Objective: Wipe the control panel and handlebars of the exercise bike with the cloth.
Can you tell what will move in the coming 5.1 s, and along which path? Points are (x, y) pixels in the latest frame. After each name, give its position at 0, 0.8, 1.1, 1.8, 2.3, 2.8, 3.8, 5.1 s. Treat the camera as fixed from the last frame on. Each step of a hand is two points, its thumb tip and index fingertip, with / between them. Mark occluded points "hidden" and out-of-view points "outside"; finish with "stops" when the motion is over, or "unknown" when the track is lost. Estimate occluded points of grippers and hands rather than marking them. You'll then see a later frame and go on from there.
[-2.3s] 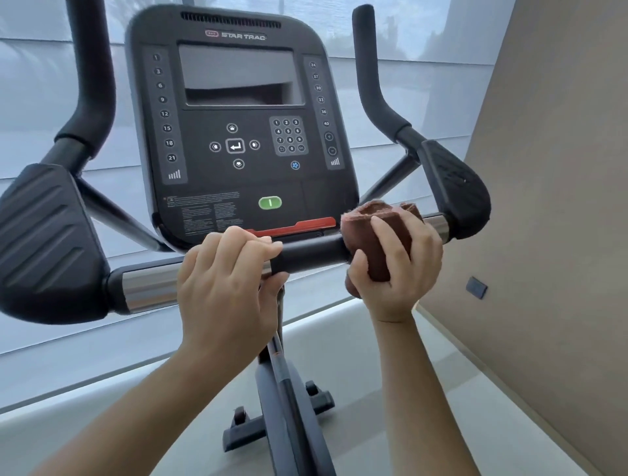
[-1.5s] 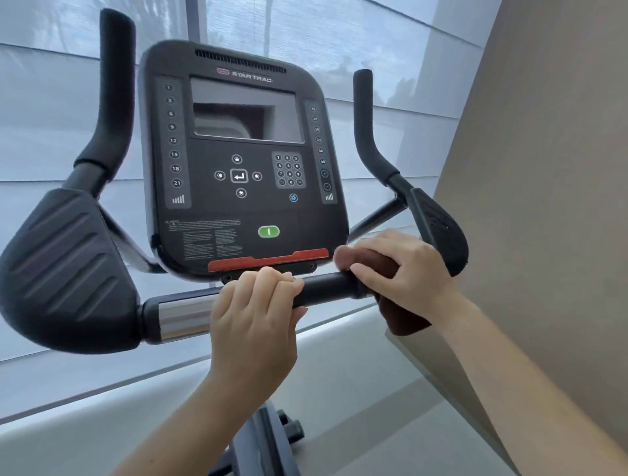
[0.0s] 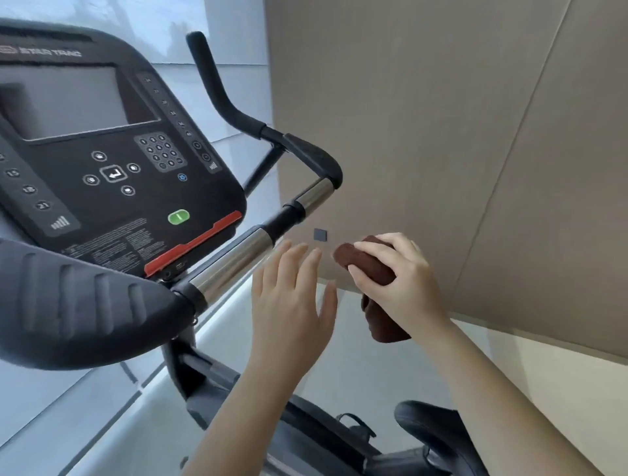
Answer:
brown cloth: (375, 283) outside outside outside (573, 214) (459, 177) (326, 155) (308, 137)
left hand: (327, 280)/(313, 258) outside outside outside (530, 221)/(516, 213) (439, 190)/(426, 183) (338, 172)/(316, 175) (343, 167)/(317, 180)
right hand: (354, 265)/(354, 245) outside outside outside (560, 205)/(548, 194) (452, 171)/(442, 162) (319, 146)/(303, 138) (304, 142)/(290, 133)

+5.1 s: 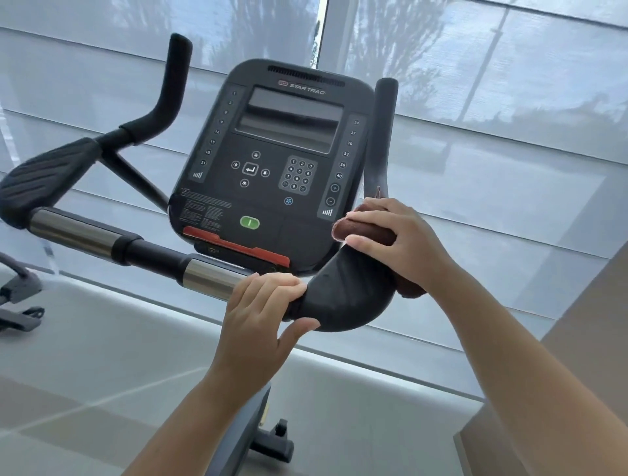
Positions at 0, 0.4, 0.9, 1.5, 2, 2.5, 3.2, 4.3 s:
brown cloth: (375, 238) (376, 235) (363, 293) (367, 292) (358, 244) (362, 269) (352, 317) (418, 222)
left hand: (318, 304)/(299, 288) (317, 305)/(299, 288) (318, 306)/(299, 288) (319, 306)/(300, 289) (318, 308)/(300, 290) (316, 310)/(300, 289) (319, 310)/(299, 291) (397, 266)/(388, 219)
right hand: (348, 235)/(344, 212) (355, 225)/(350, 208) (335, 289)/(330, 268) (337, 285)/(336, 261) (335, 247)/(334, 225) (341, 281)/(322, 249) (333, 328)/(321, 303) (399, 204)/(403, 175)

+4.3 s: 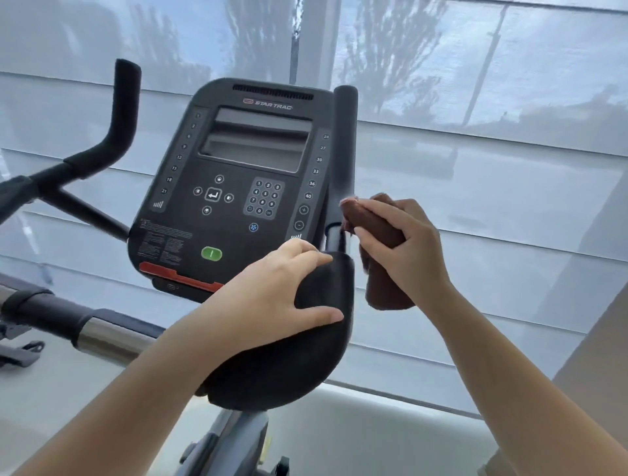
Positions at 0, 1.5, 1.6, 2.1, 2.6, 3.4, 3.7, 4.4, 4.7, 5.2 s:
brown cloth: (381, 250) (365, 137) (361, 161) (361, 153) (353, 157) (347, 185) (344, 193) (354, 217) (364, 190) (367, 289)
left hand: (346, 313)/(340, 250) (355, 273)/(353, 217) (354, 274)/(354, 218) (355, 273)/(355, 214) (332, 277)/(345, 236) (332, 270)/(341, 237) (328, 270)/(340, 243) (325, 269)/(334, 244) (323, 272)/(334, 248) (316, 275)/(328, 253)
right hand: (358, 229)/(358, 196) (358, 117)/(367, 90) (349, 148)/(354, 121) (351, 139)/(357, 114) (332, 153)/(325, 130) (319, 172)/(309, 155) (318, 183)/(312, 168) (320, 205)/(310, 200) (343, 167)/(337, 153) (336, 260)/(326, 235)

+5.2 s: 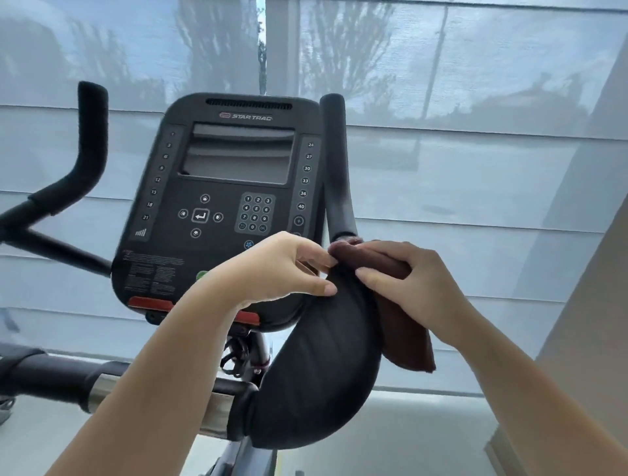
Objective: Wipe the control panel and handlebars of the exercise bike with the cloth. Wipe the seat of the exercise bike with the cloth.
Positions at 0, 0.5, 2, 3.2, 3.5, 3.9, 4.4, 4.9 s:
brown cloth: (392, 299) (397, 349) hidden hidden outside hidden hidden outside
left hand: (334, 290)/(343, 266) (323, 367)/(325, 298) unknown
right hand: (354, 273)/(344, 250) (355, 307)/(345, 274) unknown

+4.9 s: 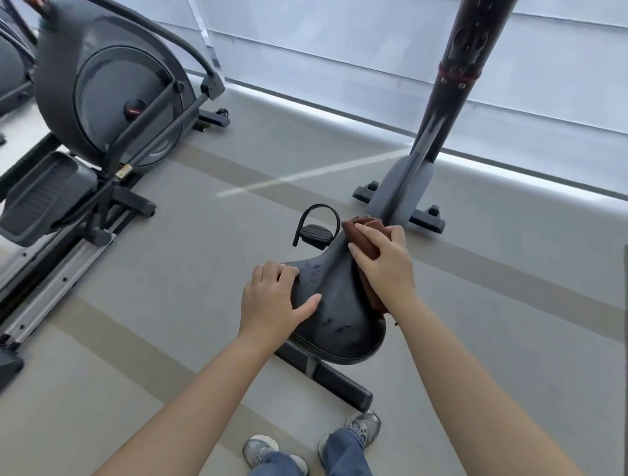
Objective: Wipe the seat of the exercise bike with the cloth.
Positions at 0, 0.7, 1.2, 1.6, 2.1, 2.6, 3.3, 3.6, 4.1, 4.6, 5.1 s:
brown cloth: (368, 250) (355, 278) (353, 298) (342, 294) (330, 298) (345, 303) (334, 320) (307, 296) (284, 274) (280, 273) (291, 285)
left hand: (314, 299)/(292, 280) (315, 301)/(289, 285) (297, 304)/(298, 263) (292, 308)/(288, 273) (280, 304)/(289, 271) (286, 283)/(291, 264) (336, 252)/(356, 251) (335, 253)/(355, 252) (348, 243)/(361, 251) stops
right hand: (348, 244)/(351, 224) (337, 273)/(339, 255) (334, 277)/(351, 272) (329, 265)/(345, 264) (313, 284)/(328, 274) (339, 282)/(355, 271) (350, 307)/(367, 321) (316, 278)/(332, 291) (273, 263)/(289, 264) (273, 256)/(287, 260) (296, 272)/(310, 280)

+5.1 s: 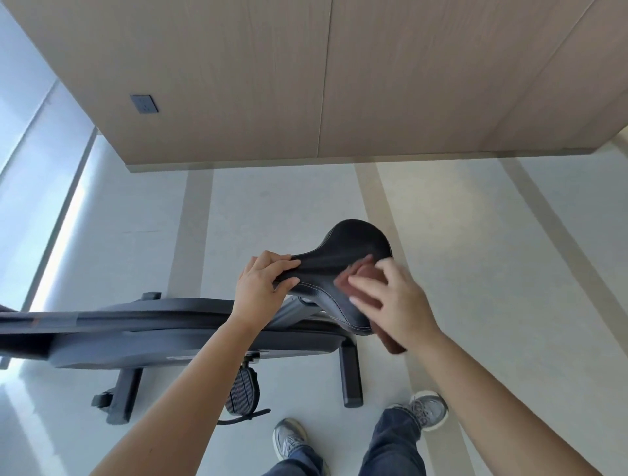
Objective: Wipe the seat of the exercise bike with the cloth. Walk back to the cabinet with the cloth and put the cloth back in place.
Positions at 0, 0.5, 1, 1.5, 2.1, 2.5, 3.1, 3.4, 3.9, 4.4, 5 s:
brown cloth: (368, 292) (379, 295) (398, 285) (402, 264) (387, 233) (401, 282) (390, 317) (393, 314) (414, 334) (531, 319) outside
left hand: (296, 278)/(297, 260) (301, 283)/(297, 262) (354, 307)/(343, 248) (351, 307)/(342, 248) (358, 302)/(344, 247) (360, 304)/(345, 246) (364, 298)/(345, 242) (358, 299)/(344, 248) (326, 310)/(328, 295) (460, 292)/(467, 270) outside
right hand: (354, 298)/(353, 280) (363, 284)/(364, 266) (385, 256)/(388, 239) (386, 241)/(390, 227) (362, 217)/(360, 210) (391, 261)/(388, 252) (402, 287)/(404, 280) (399, 281)/(399, 272) (402, 302)/(409, 279) (515, 289)/(528, 262) outside

